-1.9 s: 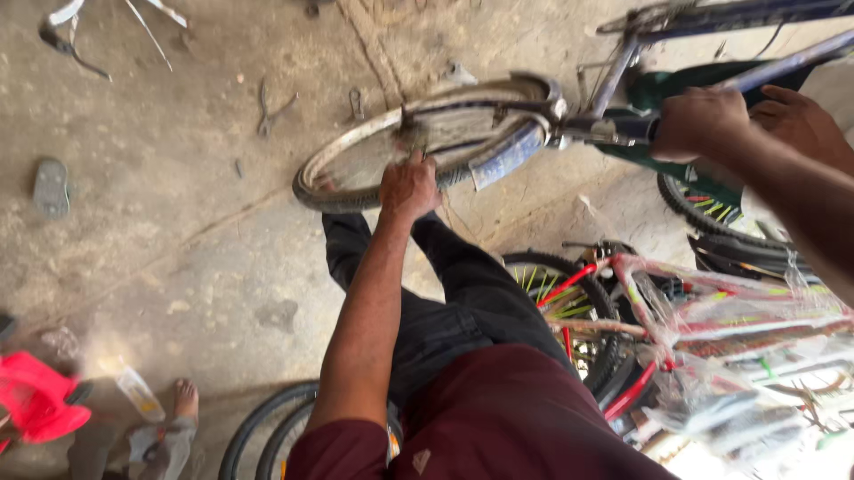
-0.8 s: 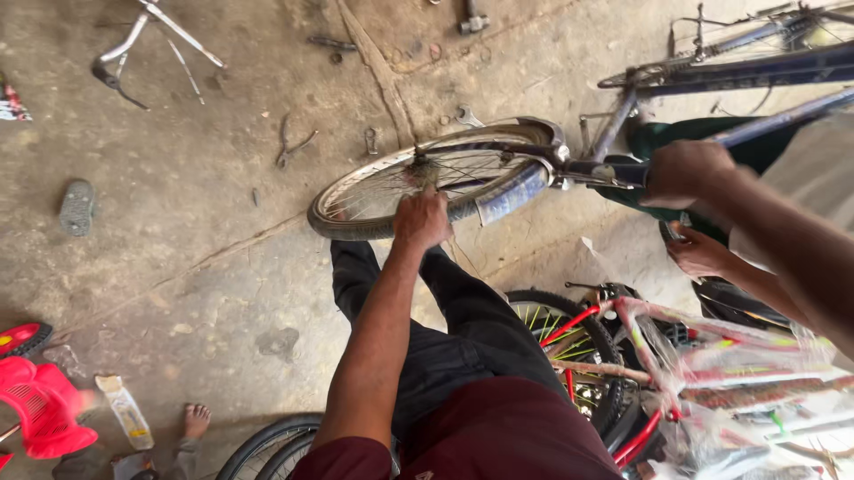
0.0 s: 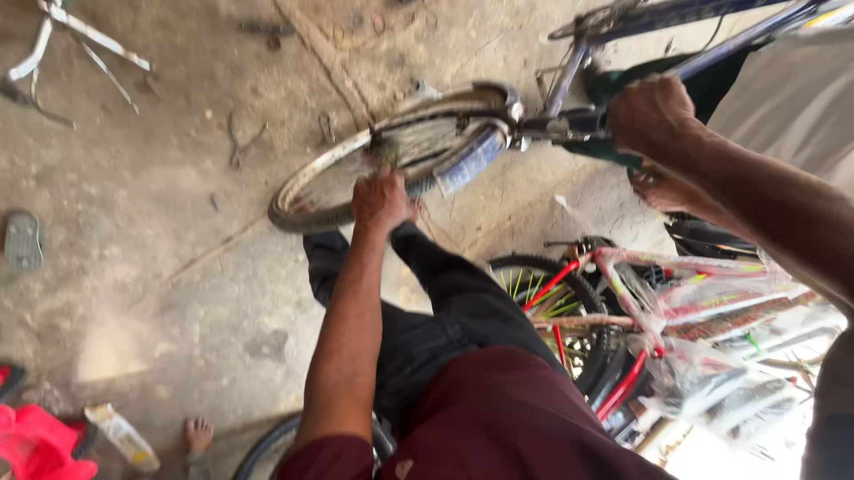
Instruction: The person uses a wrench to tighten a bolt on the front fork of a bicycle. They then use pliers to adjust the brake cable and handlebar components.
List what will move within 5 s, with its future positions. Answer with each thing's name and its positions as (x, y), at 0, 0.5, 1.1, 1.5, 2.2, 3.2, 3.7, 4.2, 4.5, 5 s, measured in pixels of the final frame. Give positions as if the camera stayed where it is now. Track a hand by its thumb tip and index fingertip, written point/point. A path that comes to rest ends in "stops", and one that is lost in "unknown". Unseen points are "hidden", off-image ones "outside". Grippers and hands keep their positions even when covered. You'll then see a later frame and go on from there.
small dark piece: hidden hidden hidden hidden (608, 120) (643, 119) (649, 150) (645, 140) hidden hidden
right hand: (629, 137)/(640, 130) (618, 132)/(634, 123) (609, 150)/(628, 137) (605, 135)/(623, 122) (605, 122)/(616, 114) (621, 132)/(639, 127) (614, 143)/(620, 154) (608, 141)/(621, 138) (616, 159)/(631, 141) (599, 131)/(596, 134)

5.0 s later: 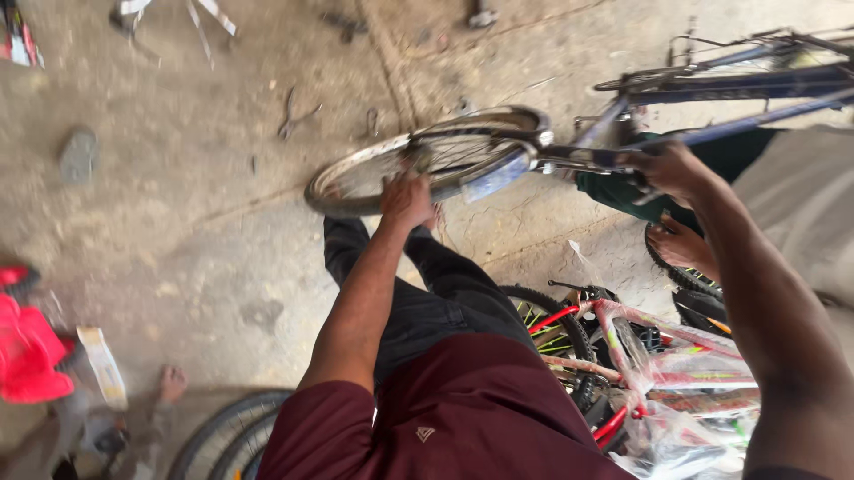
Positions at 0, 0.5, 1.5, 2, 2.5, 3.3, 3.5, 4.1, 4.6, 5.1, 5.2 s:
blue bicycle without handlebar: (576, 147) (556, 133) (623, 153) (618, 153) (611, 151) (571, 129) (560, 114) (545, 112) (555, 99) stops
small dark piece: hidden hidden (587, 220) (574, 249) (592, 237) hidden hidden hidden hidden hidden hidden
left hand: (429, 212)/(424, 184) (436, 184)/(428, 160) (597, 185)/(585, 163) (595, 180)/(579, 160) (582, 175)/(581, 148) (415, 119)/(397, 116) (424, 129)/(402, 127) (428, 153)/(405, 127) (449, 147)/(444, 115) (530, 133)/(542, 80) (525, 121)/(533, 81)
right hand: (621, 158)/(618, 162) (569, 140)/(566, 138) (576, 221)/(569, 217) (562, 247)/(556, 246) (585, 235)/(579, 232) (569, 143)/(588, 138) (558, 133)/(566, 123) (560, 137)/(571, 128) (531, 123)/(551, 140) (539, 111)/(560, 103) (536, 108)/(555, 108)

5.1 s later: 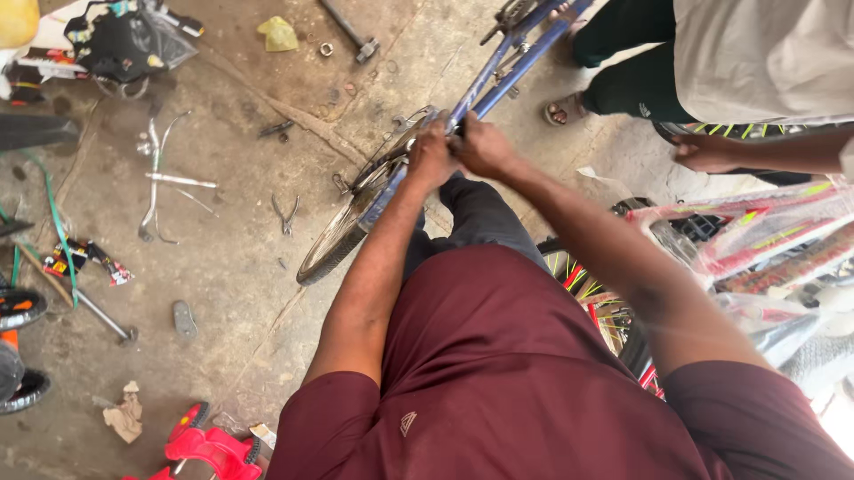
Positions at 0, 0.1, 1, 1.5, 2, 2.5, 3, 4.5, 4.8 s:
blue bicycle without handlebar: (460, 115) (456, 116) (473, 114) (503, 110) (510, 100) (507, 103) (514, 91) (456, 132) (452, 130)
small dark piece: hidden hidden (501, 171) (517, 151) hidden hidden hidden hidden (451, 156)
left hand: (460, 151)/(443, 110) (451, 144)/(439, 113) (456, 148)/(445, 137) (483, 146)/(468, 123) (495, 133)/(481, 119) (494, 141)/(479, 136) (497, 139)/(479, 131) (460, 175)/(436, 159) (445, 161)/(439, 149)
right hand: (449, 137)/(464, 118) (446, 136)/(464, 123) (492, 180)/(494, 168) (504, 155)/(508, 141) (512, 111)/(512, 83) (512, 117)/(507, 110) (511, 104)/(508, 102) (457, 182)/(470, 174) (470, 161)/(474, 151)

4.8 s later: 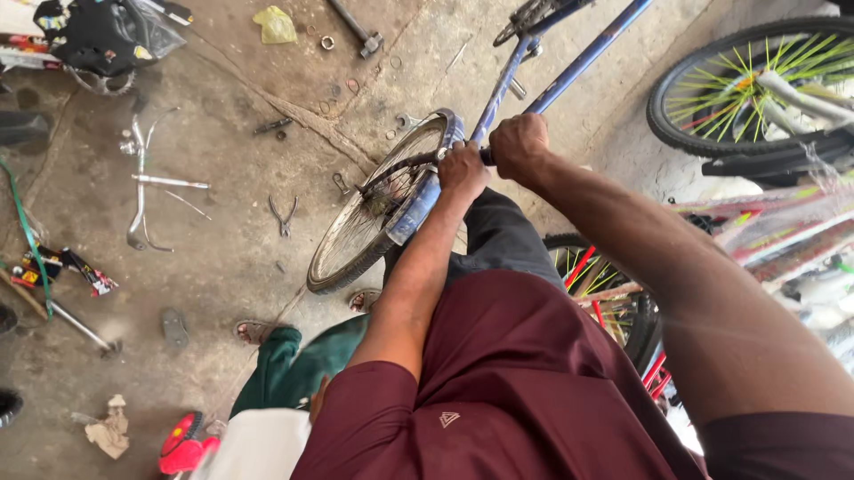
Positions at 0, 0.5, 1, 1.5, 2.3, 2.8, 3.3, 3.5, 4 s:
blue bicycle without handlebar: (488, 131) (497, 136) (491, 140) (479, 134) (505, 151) (536, 151) (530, 147) (535, 150) (538, 141)
small dark piece: (488, 156) (488, 159) (483, 151) (534, 249) (403, 226) (304, 220) (220, 216) (220, 211) (240, 143)
left hand: (478, 161)/(471, 149) (486, 163)/(473, 150) (477, 158)/(469, 146) (458, 165)/(453, 151) (415, 234)/(399, 225) (323, 230)/(307, 225) (240, 227)/(225, 219) (239, 220)/(224, 211) (257, 153)/(239, 147)
right hand: (507, 161)/(512, 151) (502, 173)/(513, 168) (506, 154)/(513, 144) (523, 255)/(530, 248) (452, 262)/(454, 240) (467, 239)/(498, 211) (456, 207)/(497, 199) (457, 208)/(501, 204) (468, 180)/(481, 199)

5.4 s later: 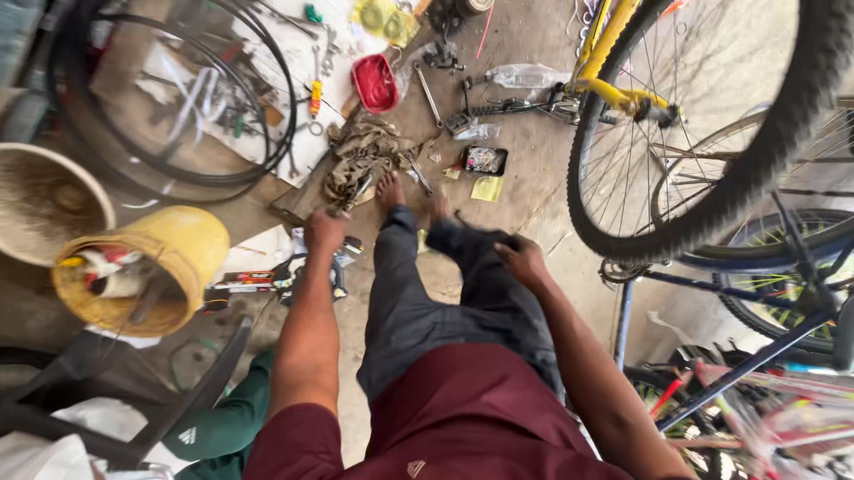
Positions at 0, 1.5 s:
dirty brown rag: (363, 157) (419, 166)
left hand: (347, 213)/(332, 213) (432, 208)/(424, 209)
right hand: (499, 245)/(501, 243) (580, 102)/(575, 104)

